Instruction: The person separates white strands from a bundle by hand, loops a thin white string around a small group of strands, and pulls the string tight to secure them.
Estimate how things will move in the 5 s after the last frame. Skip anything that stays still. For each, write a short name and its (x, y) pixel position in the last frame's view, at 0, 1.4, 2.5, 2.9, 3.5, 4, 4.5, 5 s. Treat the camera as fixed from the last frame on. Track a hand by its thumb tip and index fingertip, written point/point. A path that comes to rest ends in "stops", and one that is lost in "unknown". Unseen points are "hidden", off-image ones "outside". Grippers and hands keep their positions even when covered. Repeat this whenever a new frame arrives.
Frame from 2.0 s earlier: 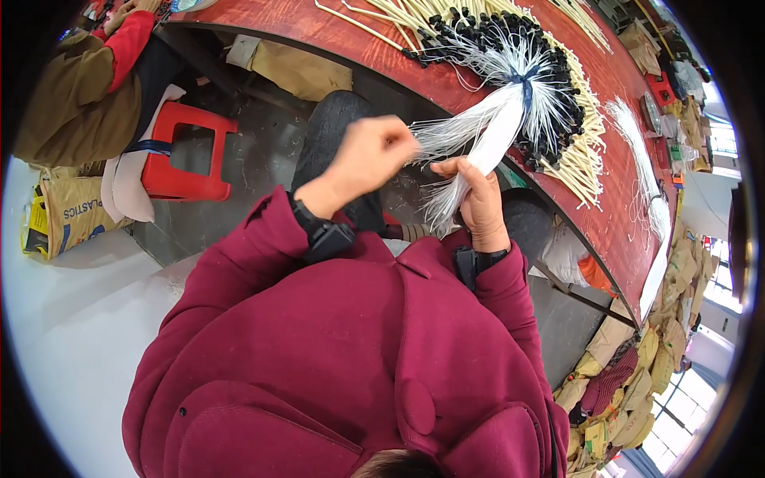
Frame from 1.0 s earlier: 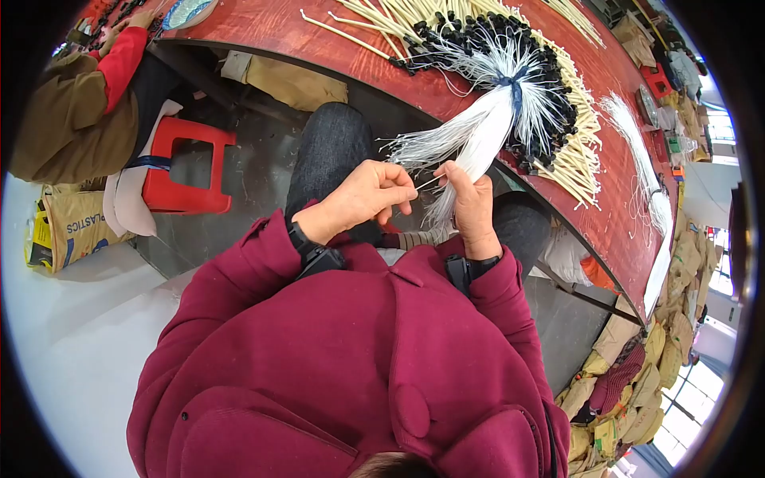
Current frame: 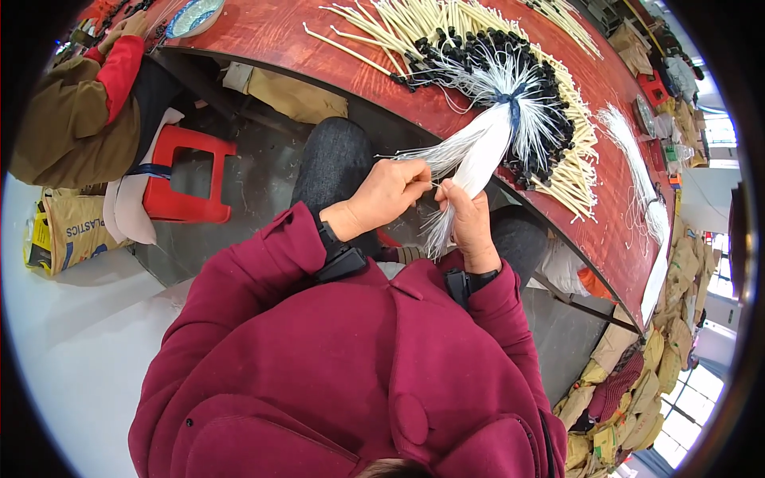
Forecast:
left hand: (427, 187)/(427, 183) (417, 170)/(415, 184) (410, 168)/(402, 166) (442, 206)/(439, 209) (444, 195)/(445, 201) (435, 185)/(436, 182) (437, 184)/(434, 183) (441, 184)/(437, 183)

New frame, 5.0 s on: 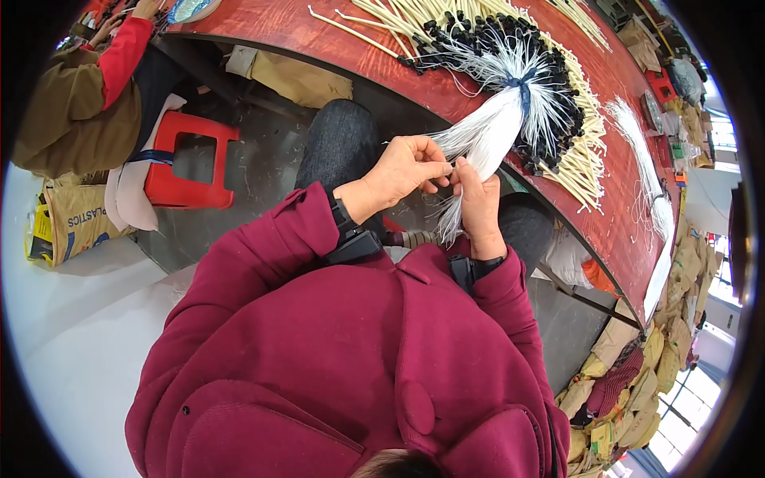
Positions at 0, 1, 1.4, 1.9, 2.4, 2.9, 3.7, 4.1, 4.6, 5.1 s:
left hand: (448, 167)/(444, 165) (432, 160)/(436, 172) (431, 154)/(442, 167) (431, 151)/(442, 164) (435, 167)/(431, 181) (440, 173)/(437, 184) (430, 170)/(428, 181) (394, 131)/(392, 135) (472, 168)/(465, 161) (443, 166)/(437, 167)

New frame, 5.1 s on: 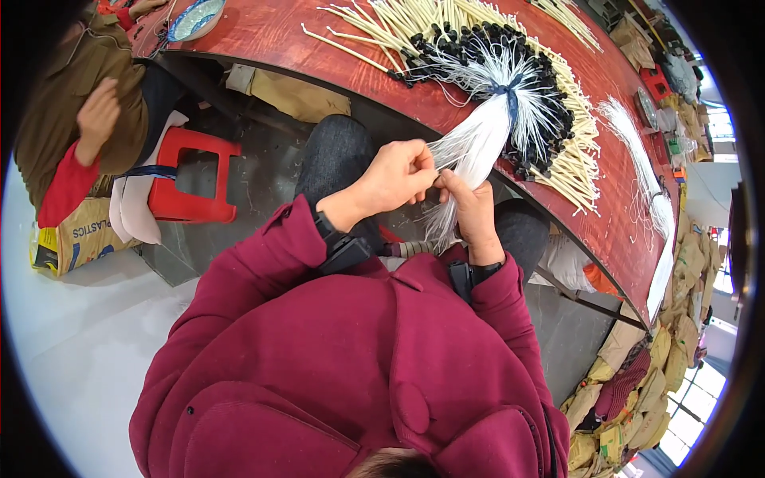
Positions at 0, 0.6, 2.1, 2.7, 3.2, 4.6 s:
left hand: (435, 176)/(429, 178) (420, 197)/(415, 197) (436, 180)/(433, 181) (439, 184)/(432, 182) (442, 185)/(430, 182) (429, 177)/(429, 188)

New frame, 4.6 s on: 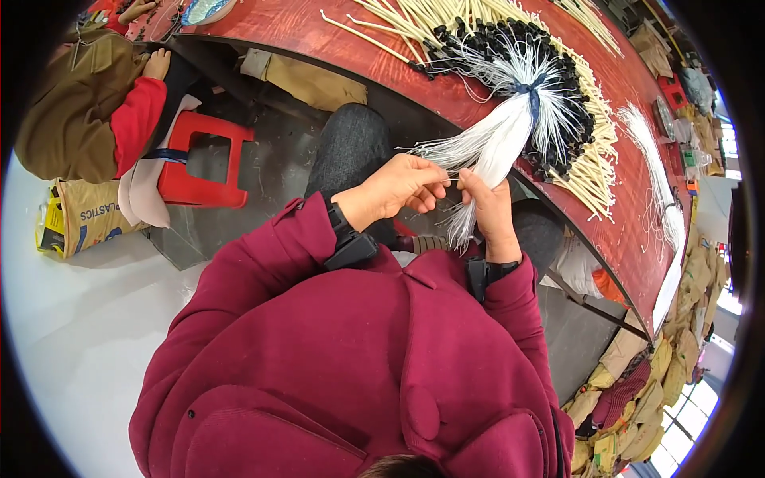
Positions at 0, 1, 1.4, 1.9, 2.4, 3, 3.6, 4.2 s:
left hand: (447, 171)/(446, 183) (444, 174)/(442, 184) (446, 198)/(440, 204) (413, 155)/(408, 159) (433, 199)/(431, 205) (461, 174)/(465, 180) (447, 183)/(443, 182) (434, 185)/(434, 191)

